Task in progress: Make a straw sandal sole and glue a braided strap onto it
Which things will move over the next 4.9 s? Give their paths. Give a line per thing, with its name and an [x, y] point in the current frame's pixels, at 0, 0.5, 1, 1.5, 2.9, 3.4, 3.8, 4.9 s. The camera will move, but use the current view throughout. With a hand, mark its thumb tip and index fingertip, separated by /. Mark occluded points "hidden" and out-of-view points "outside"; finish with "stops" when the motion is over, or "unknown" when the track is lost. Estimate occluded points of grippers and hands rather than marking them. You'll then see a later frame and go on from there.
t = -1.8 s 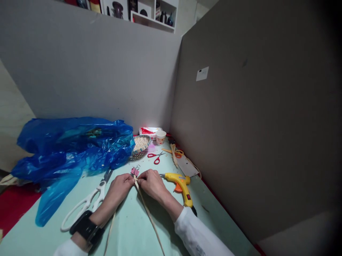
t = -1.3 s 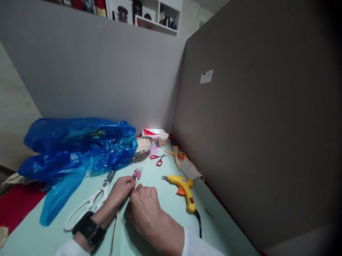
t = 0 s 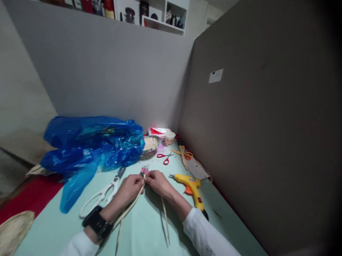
left hand: [150, 183]/[148, 179] [150, 187]/[147, 181] [160, 197]/[158, 190] [152, 176]/[150, 173] [147, 179]/[147, 179] [149, 181]/[148, 179] [146, 186]/[142, 187] [151, 183]/[149, 183]

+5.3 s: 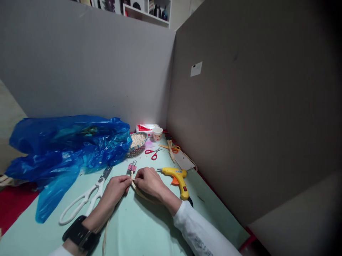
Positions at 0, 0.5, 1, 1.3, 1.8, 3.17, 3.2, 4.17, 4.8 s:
left hand: [135, 177]/[134, 175] [134, 176]/[134, 175] [134, 180]/[134, 184] [134, 179]/[134, 180] [133, 182]/[130, 185] [138, 183]/[137, 187] [138, 183]/[138, 187] [136, 178]/[136, 179] [137, 181]/[137, 185]
right hand: [132, 181]/[135, 178] [127, 204]/[125, 198] [130, 183]/[134, 181] stops

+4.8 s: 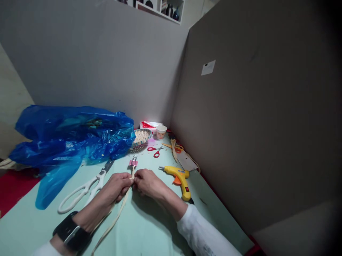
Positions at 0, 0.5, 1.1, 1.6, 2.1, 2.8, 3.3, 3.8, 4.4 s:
left hand: [138, 177]/[137, 181] [137, 182]/[134, 183] [137, 195]/[143, 194] [137, 175]/[137, 179] [138, 175]/[138, 177] unknown
right hand: [129, 182]/[132, 180] [132, 179]/[134, 178] [129, 175]/[129, 175] [129, 176]/[128, 177] [130, 181]/[132, 179] [128, 206]/[125, 202] [128, 187]/[131, 186] [131, 181]/[133, 179] [130, 181]/[131, 182]

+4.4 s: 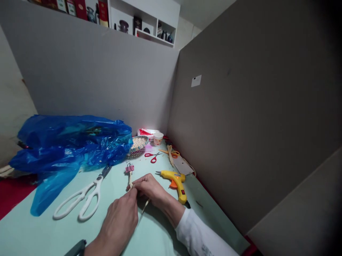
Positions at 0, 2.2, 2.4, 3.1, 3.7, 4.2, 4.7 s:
left hand: [132, 200]/[138, 198] [136, 184]/[137, 182] [136, 184]/[137, 181] [133, 187]/[129, 195] [130, 209]/[140, 208] [135, 183]/[134, 192] [134, 185]/[132, 193]
right hand: [127, 185]/[128, 187] [127, 185]/[131, 189] [126, 185]/[130, 187] [128, 184]/[130, 183] [125, 185]/[127, 188] [126, 186]/[127, 186] [135, 190]/[136, 193]

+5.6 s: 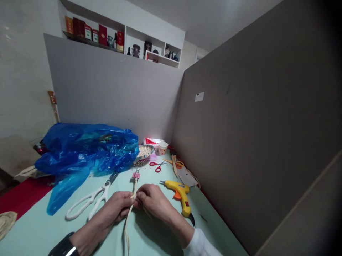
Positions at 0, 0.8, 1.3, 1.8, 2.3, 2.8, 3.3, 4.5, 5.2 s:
left hand: [139, 193]/[135, 206] [139, 195]/[136, 201] [132, 202]/[135, 209] [138, 228]/[146, 227] [143, 198]/[141, 198] [141, 196]/[140, 196] [140, 197]/[132, 209] [134, 203]/[129, 212] [131, 235]/[143, 232]
right hand: [137, 192]/[138, 196] [129, 198]/[131, 198] [132, 193]/[134, 198] [129, 194]/[131, 204] [131, 196]/[132, 201] [141, 202]/[140, 207] [136, 200]/[133, 206] [132, 200]/[136, 203] [132, 199]/[133, 208]

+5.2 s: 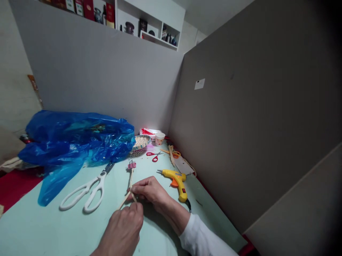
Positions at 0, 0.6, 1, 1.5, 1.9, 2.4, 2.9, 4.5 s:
left hand: [129, 221]/[140, 217] [137, 185]/[135, 195] [135, 186]/[134, 192] [135, 187]/[130, 200] [134, 191]/[132, 190] [131, 192]/[127, 200] [137, 205]/[140, 208] [134, 190]/[127, 201]
right hand: [129, 188]/[130, 196] [129, 189]/[131, 193] [134, 202]/[132, 201] [137, 183]/[133, 188] [127, 189]/[130, 193] [127, 189]/[130, 195] [129, 189]/[130, 197] [126, 221]/[121, 212]

